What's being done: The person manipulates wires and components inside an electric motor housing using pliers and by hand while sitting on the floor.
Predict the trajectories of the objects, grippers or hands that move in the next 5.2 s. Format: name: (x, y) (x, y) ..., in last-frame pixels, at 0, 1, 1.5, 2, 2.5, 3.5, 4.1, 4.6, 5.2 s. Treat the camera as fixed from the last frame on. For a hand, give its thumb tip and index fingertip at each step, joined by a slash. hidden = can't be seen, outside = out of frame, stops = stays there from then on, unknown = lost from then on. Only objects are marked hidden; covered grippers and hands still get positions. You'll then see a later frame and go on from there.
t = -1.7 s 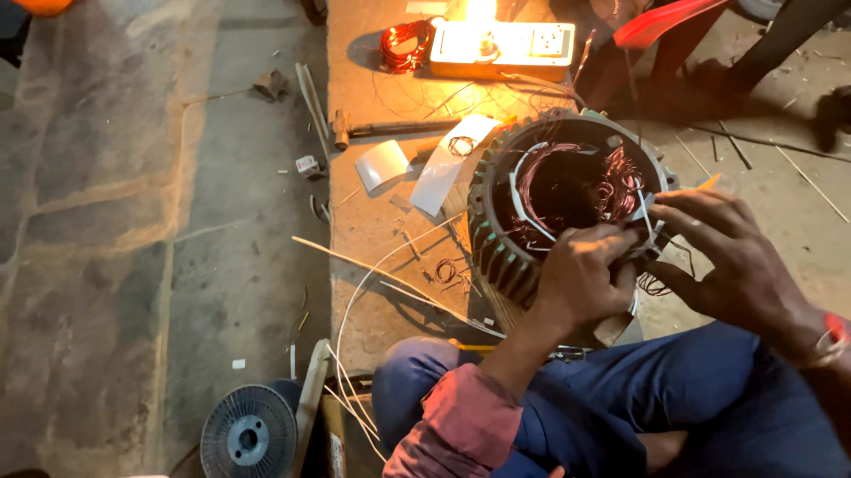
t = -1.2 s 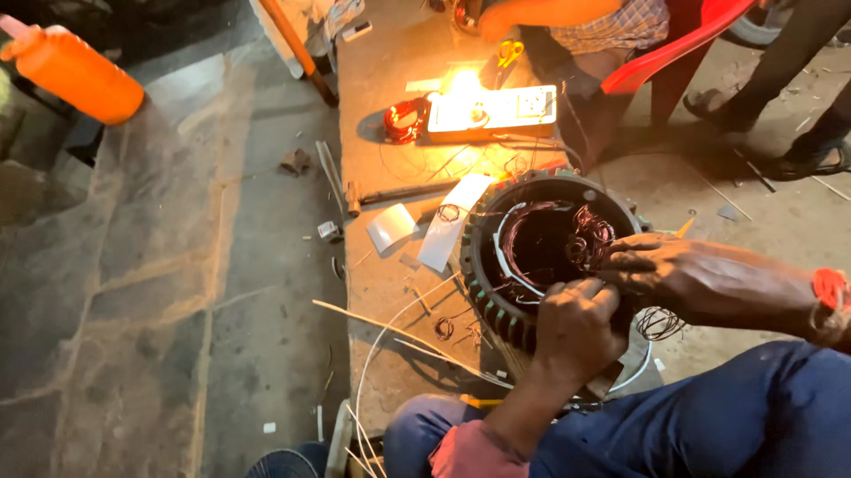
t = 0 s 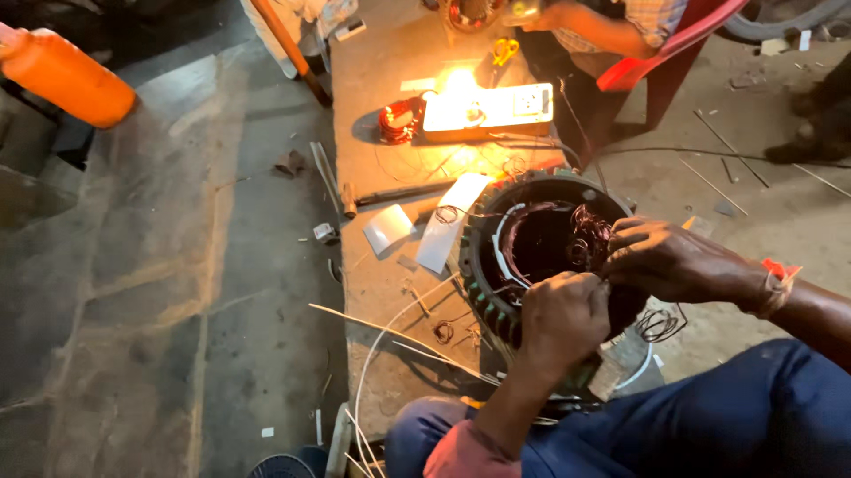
finned electric motor housing with copper windings: (549, 259) (597, 255) (593, 259) (582, 250) (591, 251) (593, 247) (585, 247) stops
short white insulation strip: hidden (607, 271) (595, 267) (592, 264) (601, 262) (606, 253) (597, 251) (591, 250) (611, 253)
left hand: (610, 288)/(595, 299) (608, 277)/(597, 252) (574, 279)/(577, 262) (583, 272)/(575, 260) (594, 272)/(596, 256) (604, 260)/(599, 252) (613, 246)/(594, 248) (582, 255)/(571, 262) (614, 256)/(597, 262)
right hand: (627, 286)/(608, 279) (628, 271)/(620, 261) (619, 260)/(622, 246) (607, 258)/(614, 246) (611, 260)/(612, 251) (627, 251)/(624, 242) (616, 255)/(613, 235) (605, 268)/(606, 248) (618, 259)/(619, 241)

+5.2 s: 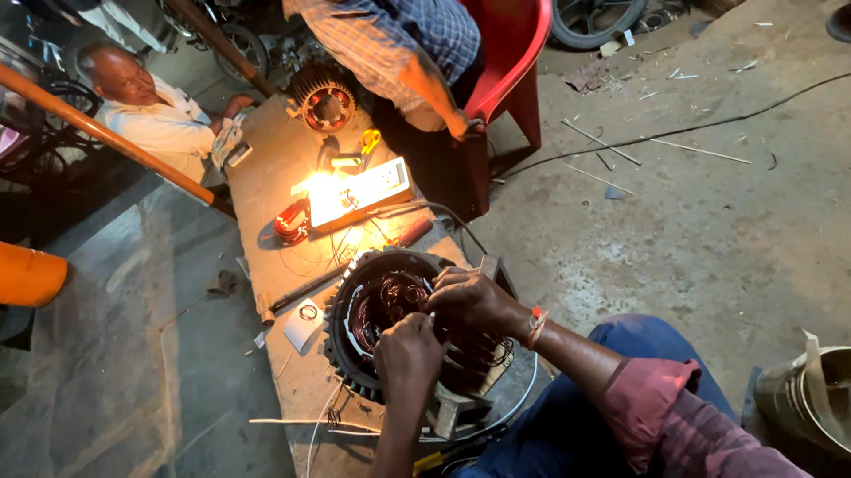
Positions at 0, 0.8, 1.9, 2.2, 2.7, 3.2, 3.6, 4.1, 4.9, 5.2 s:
finned electric motor housing with copper windings: (406, 323) (404, 328) (396, 363) (407, 361) (416, 354) (418, 352) (412, 338) (415, 338) (414, 325) (416, 324)
short white insulation strip: (431, 316) (438, 316) hidden hidden hidden hidden hidden (444, 330) (446, 323) (445, 318)
left hand: (433, 318)/(428, 325) (440, 321)/(434, 327) (381, 380)/(385, 379) (379, 362)/(387, 370) (379, 356)/(379, 365) (387, 359)/(384, 341) (431, 357)/(429, 337) (433, 350)/(428, 334) (446, 334)/(426, 325) (449, 332)/(426, 327)
right hand: (438, 319)/(429, 306) (457, 330)/(443, 316) (418, 402)/(399, 394) (420, 404)/(398, 391) (418, 397)/(414, 389) (447, 360)/(436, 356) (446, 351)/(440, 341) (462, 300)/(459, 292) (443, 303)/(443, 278) (441, 302)/(440, 279)

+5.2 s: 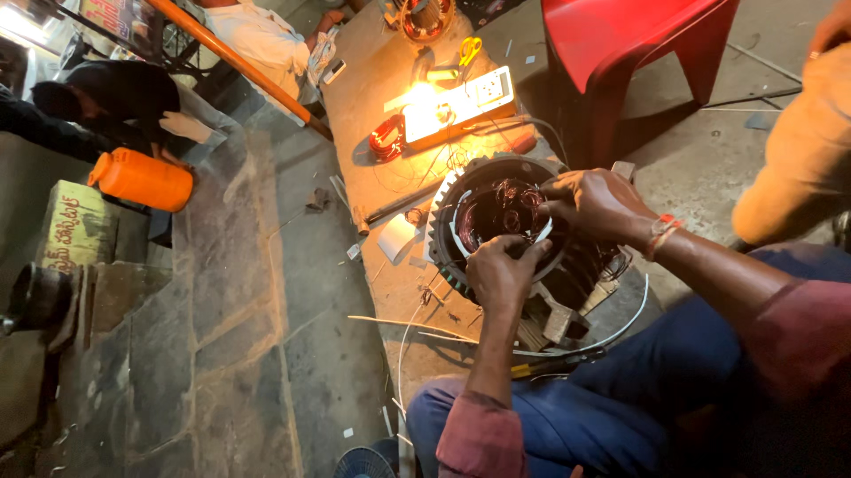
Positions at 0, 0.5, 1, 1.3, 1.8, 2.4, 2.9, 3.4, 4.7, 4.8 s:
finned electric motor housing with copper windings: (512, 236) (506, 230) (502, 232) (507, 232) (522, 245) (517, 256) (515, 254) (508, 249) (513, 253) (512, 255)
short white insulation strip: (544, 232) (538, 237) (526, 250) (522, 244) (547, 236) (548, 245) (555, 260) (547, 258) (503, 279) (498, 282)
left hand: (548, 246)/(521, 241) (545, 243)/(520, 239) (538, 241)/(516, 241) (538, 239)/(520, 241) (546, 246)/(527, 236) (476, 311)/(484, 324) (461, 333)/(440, 311) (446, 314)/(431, 296) (437, 324)/(449, 311) (435, 325)/(448, 313)
right hand: (544, 213)/(543, 191) (545, 234)/(547, 188) (534, 237)/(544, 187) (537, 233)/(559, 205) (638, 231)/(644, 201) (600, 150)/(592, 155) (575, 169)/(569, 179) (576, 184)/(563, 180) (513, 125)/(502, 159) (512, 132)/(500, 157)

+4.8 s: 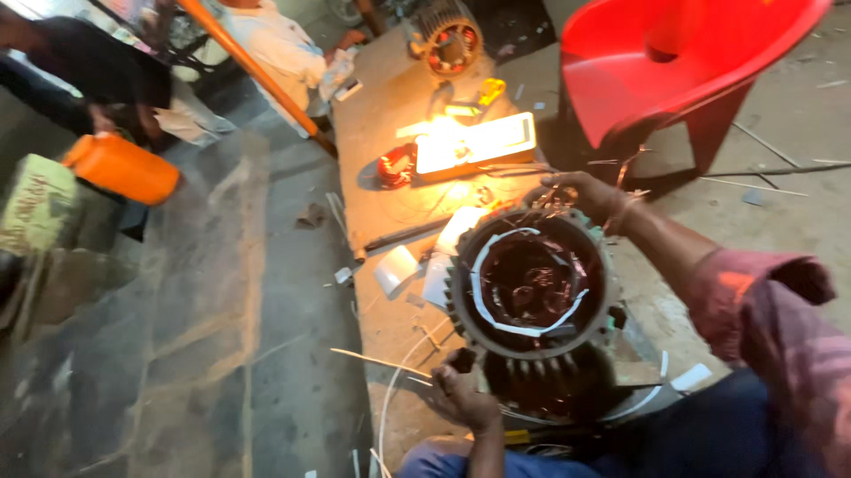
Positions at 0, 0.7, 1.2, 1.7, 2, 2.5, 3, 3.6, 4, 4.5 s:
finned electric motor housing with copper windings: (536, 303) (534, 291) (578, 313) (544, 319) (551, 306) (549, 306) (534, 312) (567, 292) (566, 300) (566, 300)
long white insulation sleeve: (638, 405) (638, 405) (638, 405) (638, 405) (638, 405) (638, 405) (638, 405) (638, 405) (581, 428) (574, 413)
short white insulation strip: (519, 329) (495, 311) (537, 248) (536, 245) (549, 238) (563, 235) (553, 238) (588, 221) (580, 226) (580, 226)
left hand: (448, 367)/(461, 355) (439, 331)/(445, 330) (453, 249)/(461, 255) (585, 410)/(562, 374) (624, 393)/(605, 397) (673, 437)/(647, 433) (667, 436)/(638, 439) (717, 461)/(698, 433) (498, 439)/(489, 423) (475, 427)/(469, 419)
right hand: (549, 178)/(532, 201) (571, 192)/(553, 196) (669, 299)/(650, 288) (619, 361)/(568, 318) (676, 360)/(657, 327) (673, 382)/(649, 363) (665, 399)/(647, 374) (729, 405)/(731, 377) (648, 426)/(643, 423) (634, 409)/(641, 404)

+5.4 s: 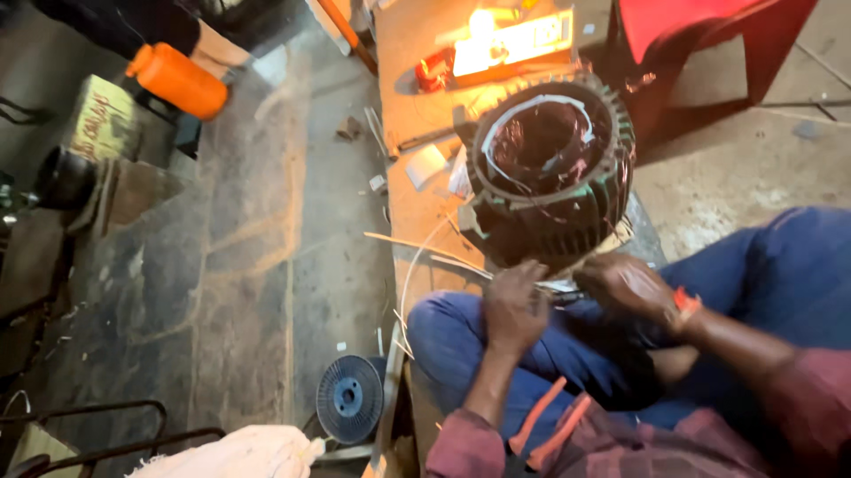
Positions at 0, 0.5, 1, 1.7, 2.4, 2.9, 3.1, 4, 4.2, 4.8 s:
long white insulation sleeve: (558, 284) (700, 232) (641, 258) (547, 157) (548, 163) (553, 162) (559, 159) (561, 154) stops
left hand: (541, 291)/(538, 272) (546, 276)/(544, 266) (590, 263)/(594, 252) (499, 186)/(515, 170) (502, 188)/(519, 171) (506, 189)/(529, 176) (507, 193)/(530, 177) (505, 195)/(527, 176) (507, 197)/(526, 179) (505, 187)/(514, 179)
right hand: (589, 287)/(587, 281) (684, 280)/(664, 253) (702, 259)/(684, 243) (568, 173)/(548, 156) (585, 158)/(554, 154) (596, 135)/(550, 148) (590, 132)/(568, 134) (594, 108)/(564, 113) (589, 110)/(567, 109) (595, 115)/(574, 110)

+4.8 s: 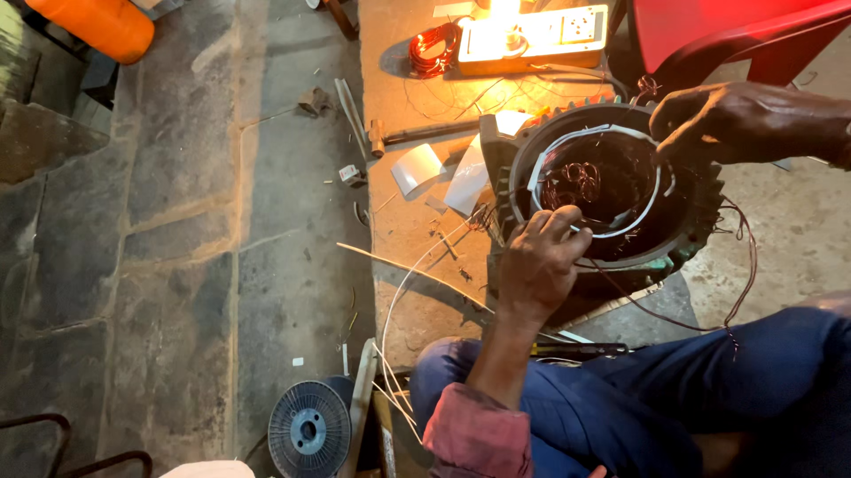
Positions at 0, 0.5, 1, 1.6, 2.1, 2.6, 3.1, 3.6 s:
long white insulation sleeve: (649, 208) (651, 205) (648, 207) (768, 365) outside (738, 454) (489, 339) (521, 342)
red-handled pliers: (598, 473) (598, 473) (598, 473) (598, 473) (598, 473) (598, 473) outside outside
left hand: (571, 242)/(585, 233) (571, 244)/(587, 233) (570, 249)/(588, 235) (653, 410)/(636, 387) (647, 472)/(649, 461) outside/(566, 475) (425, 427)/(427, 431) (457, 410)/(458, 410)
right hand: (689, 161)/(659, 149) (683, 158)/(670, 149) (678, 158)/(652, 152) (795, 348)/(807, 332) outside outside outside outside

